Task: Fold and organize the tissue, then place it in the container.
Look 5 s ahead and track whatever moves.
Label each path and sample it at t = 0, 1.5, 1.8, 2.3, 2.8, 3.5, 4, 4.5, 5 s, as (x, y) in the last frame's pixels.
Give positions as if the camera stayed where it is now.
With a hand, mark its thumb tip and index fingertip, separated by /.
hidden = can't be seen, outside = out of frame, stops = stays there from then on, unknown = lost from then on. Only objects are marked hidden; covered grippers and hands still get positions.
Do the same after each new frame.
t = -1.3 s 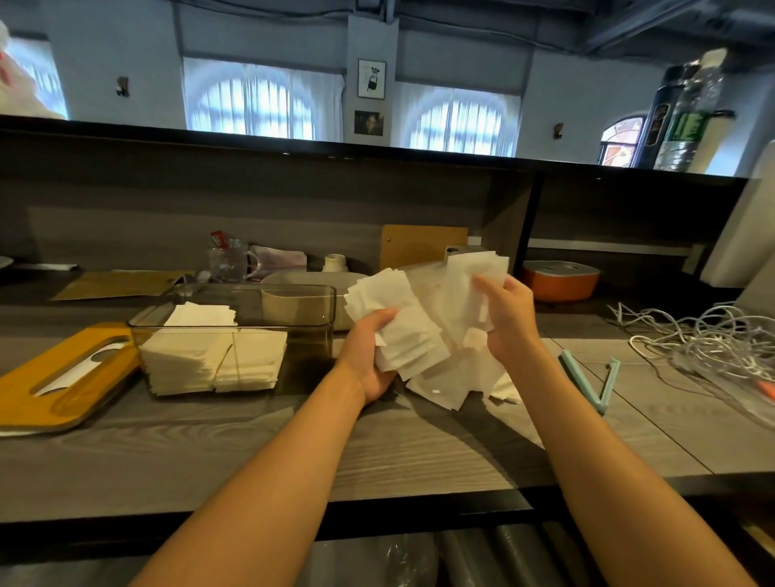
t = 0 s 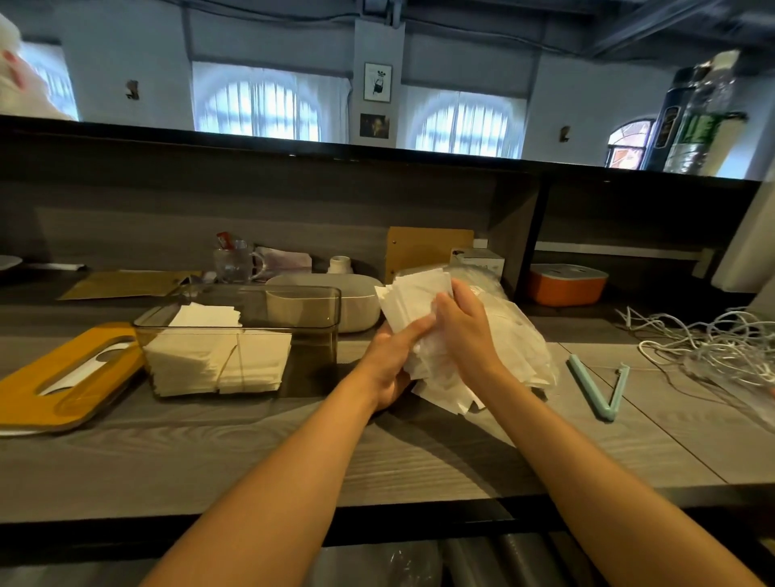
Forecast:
stack of white tissues: (414, 317) (429, 347) (416, 330) (422, 333) (411, 327) (408, 325) (399, 324) (399, 343) (403, 364)
white folded tissue: hidden (489, 284) (458, 297) (438, 326) hidden hidden hidden hidden hidden
left hand: (430, 314)/(428, 312) (436, 329)/(444, 326) (401, 297)/(427, 311) (429, 323)/(429, 319) (411, 311)/(425, 308) (399, 297)/(413, 309) (397, 313)/(399, 307) (396, 326)/(396, 321) (401, 345)/(403, 336)
right hand: (441, 292)/(428, 292) (509, 260)/(498, 259) (453, 271)/(446, 265) (435, 296)/(440, 273) (449, 277)/(425, 293) (476, 265)/(460, 270) (439, 289)/(427, 285) (452, 318)/(441, 310) (405, 388)/(406, 353)

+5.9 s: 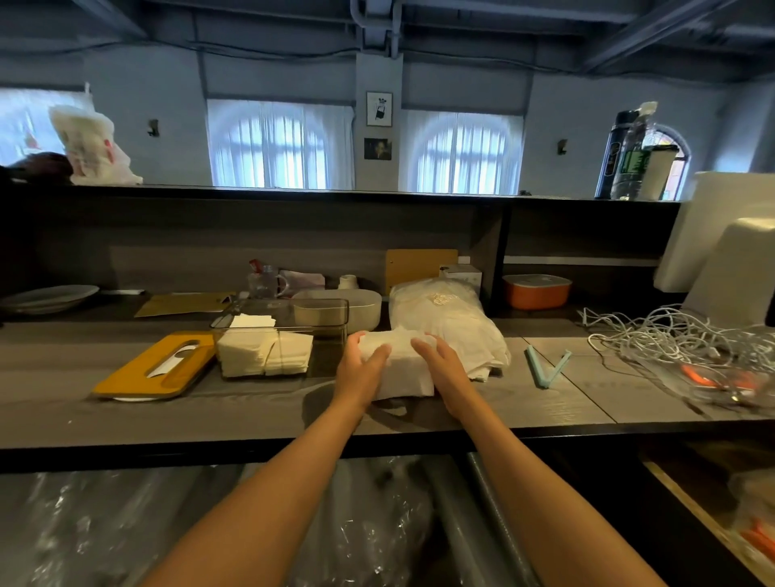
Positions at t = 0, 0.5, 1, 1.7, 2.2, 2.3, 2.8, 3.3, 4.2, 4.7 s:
stack of white tissues: (398, 362) (390, 366) (391, 368) (391, 376) (389, 371) (390, 372) (392, 374) (393, 375) (394, 362) (393, 365)
left hand: (385, 343)/(367, 332) (356, 337)/(363, 340) (367, 333)/(373, 332) (413, 363)/(401, 333) (401, 376)/(398, 341) (406, 378)/(399, 342) (410, 386)/(400, 353) (417, 388)/(402, 352) (406, 330)/(394, 349) (401, 345)/(387, 342)
right hand: (412, 339)/(420, 333) (417, 328)/(414, 340) (408, 336)/(404, 335) (431, 327)/(399, 336) (434, 325)/(407, 332) (433, 325)/(404, 335) (439, 328)/(416, 334) (446, 328)/(418, 335) (423, 324)/(402, 334) (419, 325)/(402, 328)

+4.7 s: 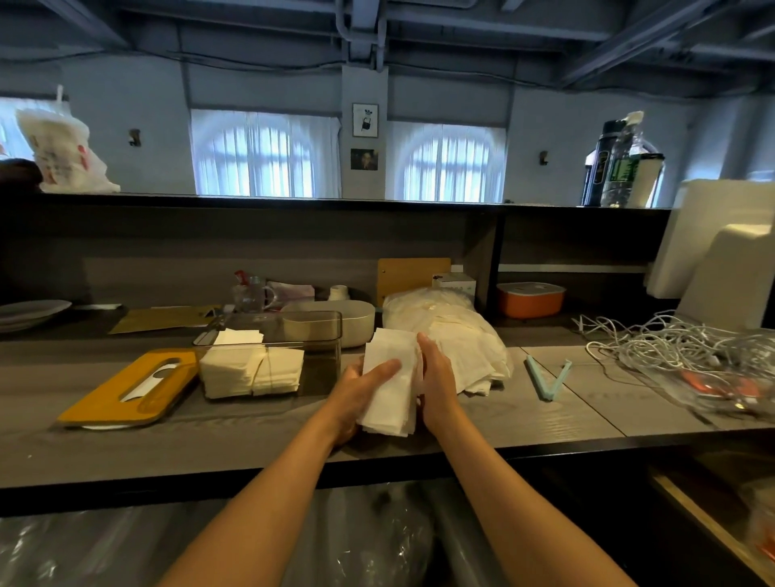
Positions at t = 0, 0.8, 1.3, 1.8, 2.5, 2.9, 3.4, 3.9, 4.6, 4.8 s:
stack of white tissues: (391, 381) (379, 368) (380, 366) (379, 371) (384, 375) (386, 375) (383, 375) (383, 369) (380, 362) (386, 367)
left hand: (400, 360)/(384, 356) (377, 345)/(396, 353) (376, 346)/(396, 352) (381, 351)/(402, 358) (371, 340)/(399, 355) (393, 362)/(389, 357) (392, 368)/(391, 359) (337, 342)/(390, 354) (388, 350)/(364, 329) (384, 349)/(370, 331)
right hand: (418, 337)/(400, 341) (382, 314)/(385, 320) (388, 302)/(392, 308) (409, 276)/(409, 277) (376, 334)/(373, 333) (381, 314)/(401, 321) (401, 292)/(409, 289) (385, 312)/(389, 316) (393, 331)/(388, 343) (400, 341)/(385, 349)

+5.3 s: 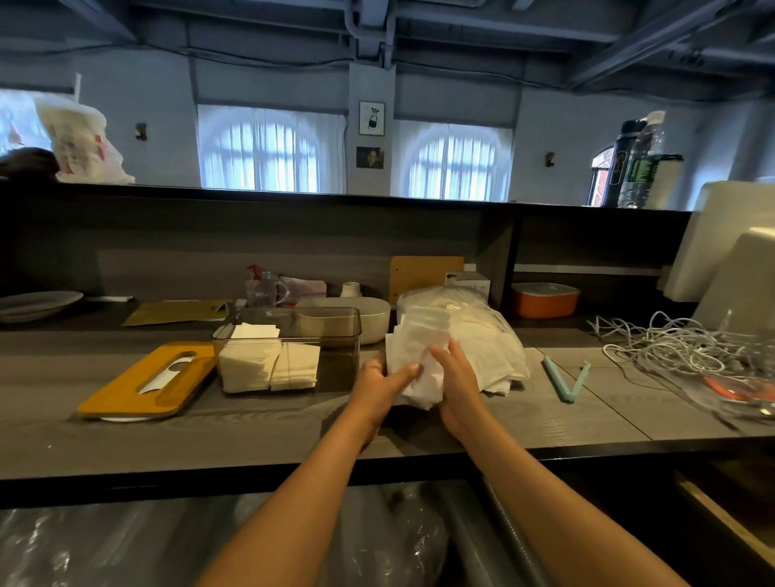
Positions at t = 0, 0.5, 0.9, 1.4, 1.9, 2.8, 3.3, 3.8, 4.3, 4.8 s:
stack of white tissues: (417, 362) (418, 369) (406, 362) (404, 363) (402, 363) (405, 367) (411, 369) (425, 365) (417, 379) (422, 378)
left hand: (418, 363)/(404, 351) (424, 369)/(416, 358) (416, 359)/(421, 363) (413, 356)/(423, 361) (388, 336)/(420, 350) (393, 339)/(420, 351) (421, 370)/(420, 365) (420, 362)/(397, 338) (397, 346)/(385, 334) (394, 335)/(401, 335)
right hand: (428, 344)/(433, 327) (424, 334)/(424, 328) (409, 299)/(413, 319) (398, 303)/(398, 302) (436, 231)/(434, 229) (441, 250)/(440, 248) (410, 328)/(420, 323) (440, 352)/(446, 333) (424, 350)/(422, 338) (437, 339)/(435, 342)

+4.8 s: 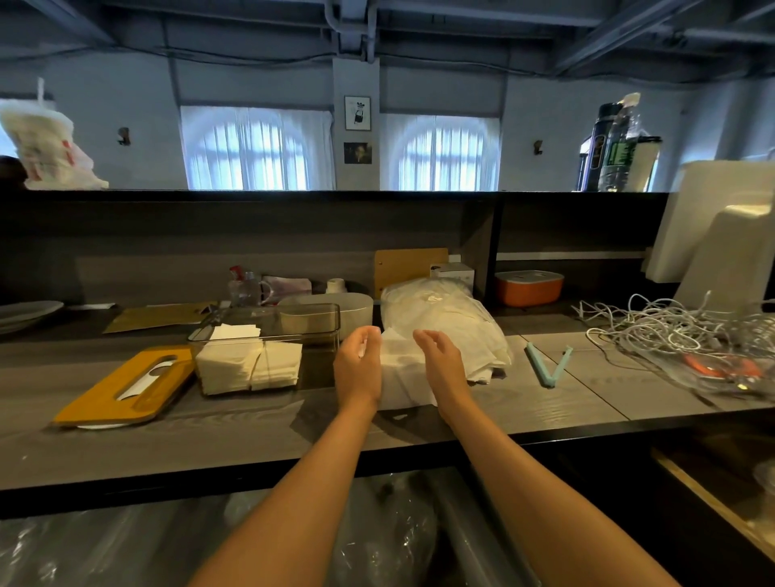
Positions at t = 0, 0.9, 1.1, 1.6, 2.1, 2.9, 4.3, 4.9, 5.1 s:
stack of white tissues: (402, 370) (395, 374) (396, 374) (396, 380) (395, 373) (384, 360) (386, 367) (391, 369) (392, 376)
left hand: (372, 328)/(380, 329) (370, 337)/(372, 331) (365, 333)/(373, 332) (405, 356)/(387, 337) (401, 370)/(385, 350) (376, 355)/(373, 346) (380, 364)/(371, 324) (386, 378)/(363, 329) (394, 376)/(375, 332)
right hand: (416, 331)/(415, 334) (408, 339)/(402, 339) (411, 332)/(415, 327) (415, 339)/(410, 340) (410, 334)/(406, 334) (391, 313)/(395, 322) (396, 351)/(395, 347) (401, 374)/(407, 344) (394, 381)/(399, 341)

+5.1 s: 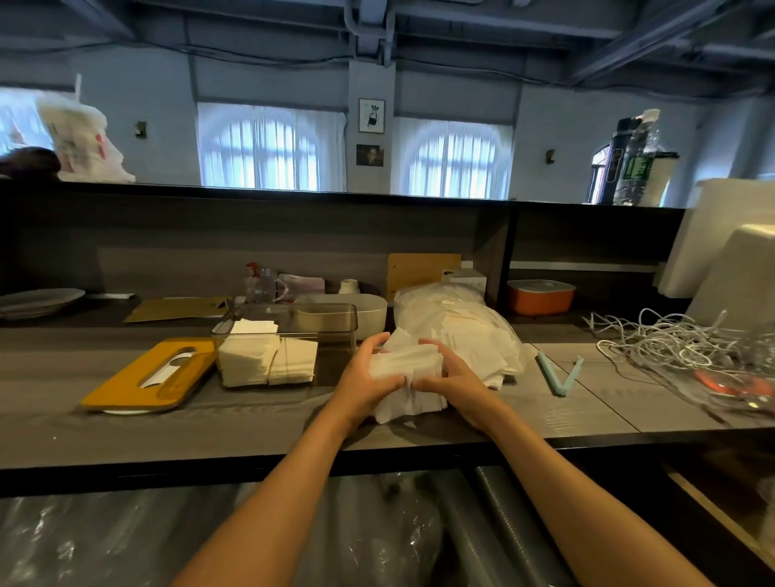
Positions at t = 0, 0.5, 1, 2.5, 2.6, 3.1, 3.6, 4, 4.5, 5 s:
stack of white tissues: (407, 378) (408, 386) (407, 383) (405, 384) (405, 383) (424, 357) (425, 364) (416, 361) (421, 366) (415, 355)
left hand: (409, 377)/(392, 333) (417, 383)/(402, 330) (417, 386)/(398, 342) (425, 413)/(416, 368) (429, 406)/(417, 364) (446, 335)/(429, 351) (432, 342)/(421, 347) (419, 341)/(416, 345) (428, 344)/(425, 337) (416, 337)/(427, 345)
right hand: (408, 382)/(415, 343) (410, 381)/(416, 338) (420, 356)/(421, 341) (440, 340)/(424, 345) (442, 338)/(426, 342) (481, 330)/(439, 335) (445, 335)/(431, 337) (433, 343)/(420, 341) (421, 318)/(416, 323) (408, 304)/(415, 303)

